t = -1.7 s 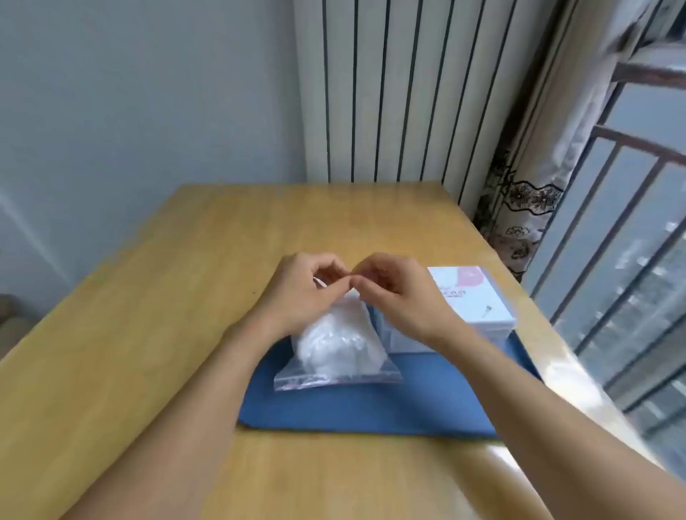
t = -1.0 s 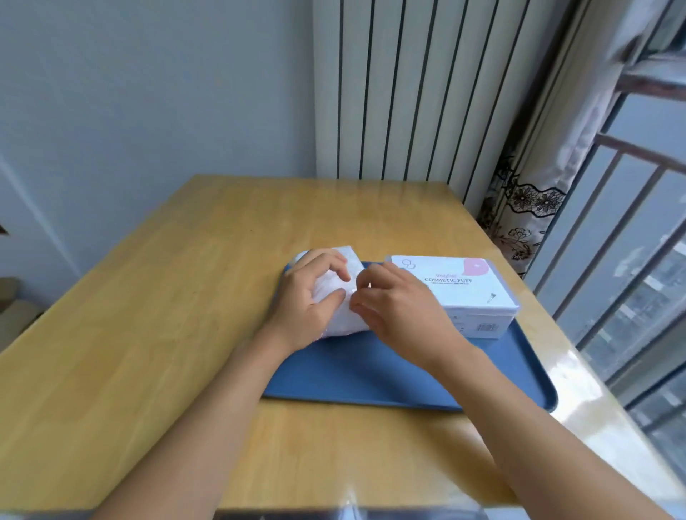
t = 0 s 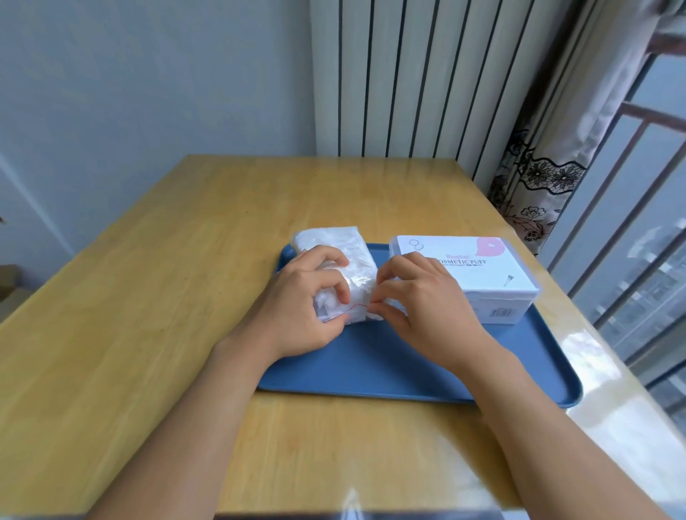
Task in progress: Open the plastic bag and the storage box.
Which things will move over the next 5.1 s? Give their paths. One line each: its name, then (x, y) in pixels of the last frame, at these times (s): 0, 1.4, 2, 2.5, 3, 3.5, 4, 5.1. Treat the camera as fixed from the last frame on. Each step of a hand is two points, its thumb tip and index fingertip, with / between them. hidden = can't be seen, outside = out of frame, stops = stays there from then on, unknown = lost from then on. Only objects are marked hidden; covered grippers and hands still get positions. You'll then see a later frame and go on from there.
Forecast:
clear zip bag of cotton pads: (341, 273) (334, 263) (332, 262) (326, 263) (331, 272) (367, 267) (367, 267) (353, 283)
clear plastic storage box with hinged lid: (467, 277) (467, 277) (467, 277) (467, 277) (467, 277) (451, 275) (449, 285) (472, 286)
left hand: (347, 317)/(344, 305) (319, 251)/(318, 250) (327, 256)/(325, 253) (311, 251)/(308, 252) (308, 252)/(302, 254) (404, 292)/(398, 227) (424, 316)/(415, 219) (326, 307)/(360, 247)
right hand: (370, 302)/(376, 304) (353, 313)/(361, 319) (357, 292)/(364, 312) (383, 306)/(400, 323) (368, 330)/(383, 338) (450, 303)/(442, 234) (464, 298)/(450, 251) (423, 299)/(435, 287)

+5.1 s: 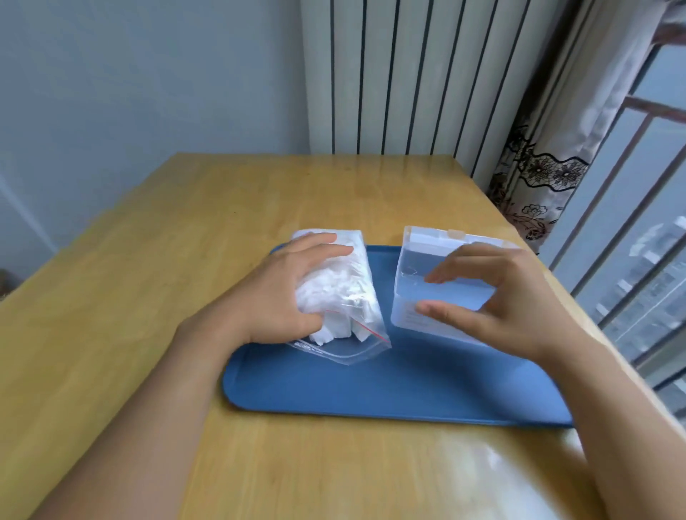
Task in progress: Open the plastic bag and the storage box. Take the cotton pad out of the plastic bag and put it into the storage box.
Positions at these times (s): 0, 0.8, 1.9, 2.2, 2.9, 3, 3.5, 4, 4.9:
clear zip bag of cotton pads: (338, 292) (327, 276) (326, 271) (315, 263) (323, 257) (317, 261) (331, 259) stops
stack of white cotton pads: hidden hidden hidden hidden (332, 306) (353, 280) (418, 232) (403, 234) (402, 239)
left hand: (313, 316)/(350, 249) (317, 316)/(328, 237) (318, 305)/(334, 246) (298, 288)/(317, 245) (304, 289)/(317, 246) (298, 292)/(315, 246) (408, 209)/(425, 222) (387, 242)/(402, 219) (386, 247)/(408, 227)
right hand: (418, 307)/(432, 293) (346, 317)/(366, 314) (353, 315)/(344, 306) (334, 322)/(322, 296) (325, 326)/(326, 295) (338, 303)/(349, 273) (420, 243)/(415, 202) (414, 234)/(422, 221) (411, 237)/(417, 233)

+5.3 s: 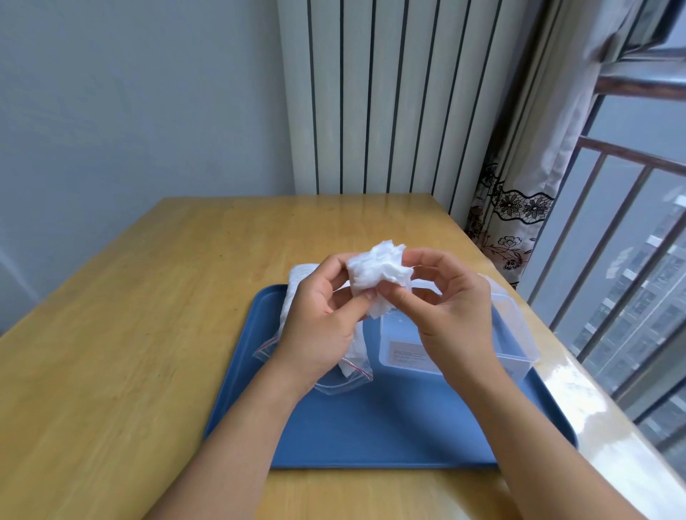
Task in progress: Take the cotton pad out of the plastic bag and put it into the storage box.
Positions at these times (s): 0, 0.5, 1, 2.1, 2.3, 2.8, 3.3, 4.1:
clear plastic storage box with hinged lid: (456, 335) (456, 335) (456, 335) (456, 335) (456, 335) (432, 328) (433, 326) (436, 317)
stack of white cotton pads: (379, 273) (391, 288) (389, 294) (399, 304) (450, 276) (465, 316) (469, 311) hidden
left hand: (374, 290)/(377, 267) (403, 311)/(399, 273) (407, 318)/(399, 273) (407, 333)/(382, 261) (417, 344)/(405, 286) (414, 363)/(387, 361) (419, 365)/(391, 362) (412, 337)/(398, 314)
right hand: (382, 285)/(399, 263) (373, 298)/(410, 227) (366, 308)/(399, 229) (379, 315)/(385, 303) (435, 257)/(453, 280) (459, 302)/(484, 308) (468, 293)/(491, 289) (416, 284)/(423, 301)

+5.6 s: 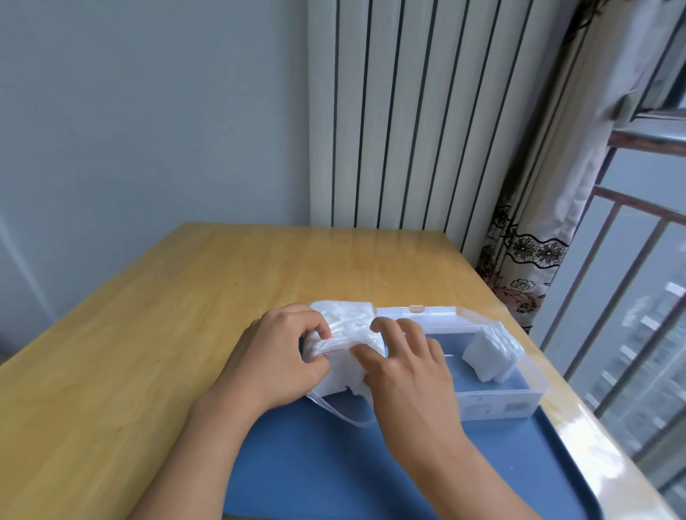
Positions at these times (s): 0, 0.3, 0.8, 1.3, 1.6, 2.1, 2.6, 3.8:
clear zip bag of cotton pads: (345, 345) (337, 349) (337, 341) (341, 359) (363, 402) stops
stack of white cotton pads: hidden (349, 379) (345, 382) (406, 331) (383, 347) (393, 332) stops
left hand: (320, 359)/(326, 344) (311, 363)/(322, 347) (318, 361)/(317, 346) (321, 378)/(327, 342) (402, 361)/(389, 303) (378, 320)/(399, 307) (367, 316)/(398, 310) (371, 312)/(401, 321)
right hand: (383, 411)/(365, 376) (380, 416)/(362, 385) (349, 392)/(345, 381) (403, 335)/(409, 305) (380, 360)/(389, 307) (394, 336)/(413, 299) (397, 333)/(404, 301) (406, 335)/(408, 314)

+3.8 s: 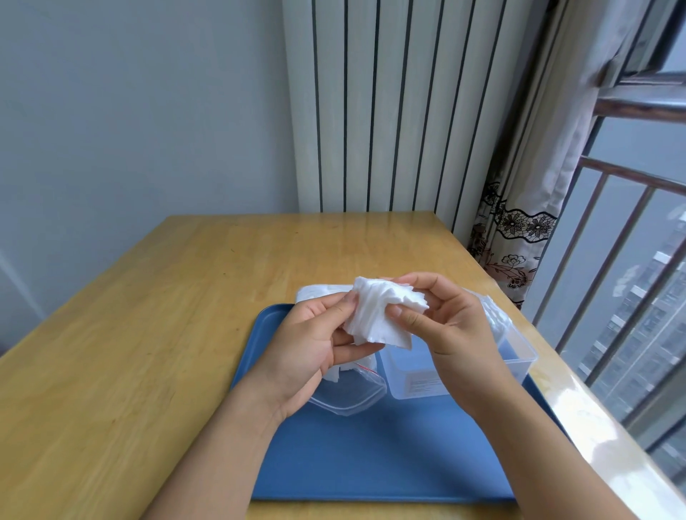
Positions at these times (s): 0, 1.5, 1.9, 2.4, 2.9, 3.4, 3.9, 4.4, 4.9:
stack of white cotton pads: (384, 311) (387, 330) (388, 324) (380, 314) (434, 286) (384, 320) (386, 314) (395, 321) (413, 330)
left hand: (357, 291)/(387, 298) (348, 297)/(367, 321) (377, 299)/(391, 314) (361, 306)/(382, 289) (344, 300)/(364, 300) (376, 296)/(397, 305) (374, 309)/(397, 291) (407, 334)/(368, 273) (411, 343)/(389, 281)
right hand: (392, 312)/(393, 291) (383, 332)/(390, 271) (388, 331)/(400, 266) (390, 317)/(402, 292) (446, 288)/(452, 259) (386, 316)/(408, 273) (425, 271)/(394, 262) (381, 326)/(386, 307) (410, 320)/(419, 341)

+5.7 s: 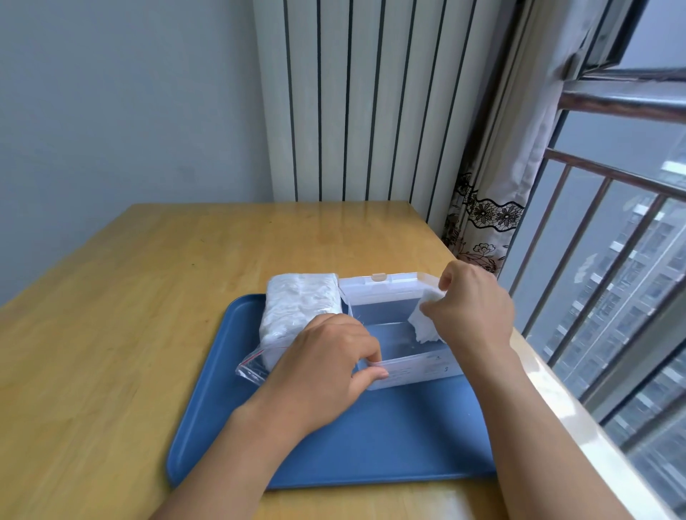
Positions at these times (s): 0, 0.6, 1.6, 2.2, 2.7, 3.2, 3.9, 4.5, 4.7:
clear zip bag of cotton pads: (292, 316) (292, 316) (292, 323) (289, 320) (290, 317) (307, 360) stops
stack of white cotton pads: hidden hidden hidden (304, 345) (302, 348) (335, 300) (330, 294) (335, 291) (337, 291)
left hand: (390, 372)/(374, 372) (395, 370)/(380, 369) (288, 343)/(269, 335) (263, 348)/(260, 343) (261, 337)/(253, 333) (348, 308)/(331, 271) (329, 297)/(339, 277) (308, 273)/(337, 271) (313, 274)/(341, 271)
right hand: (438, 299)/(445, 290) (411, 284)/(419, 328) (308, 355)/(328, 329) (304, 366)/(303, 321) (309, 369)/(304, 349) (331, 317)/(340, 270) (335, 304)/(352, 286) (348, 293)/(356, 299) (353, 289)/(356, 297)

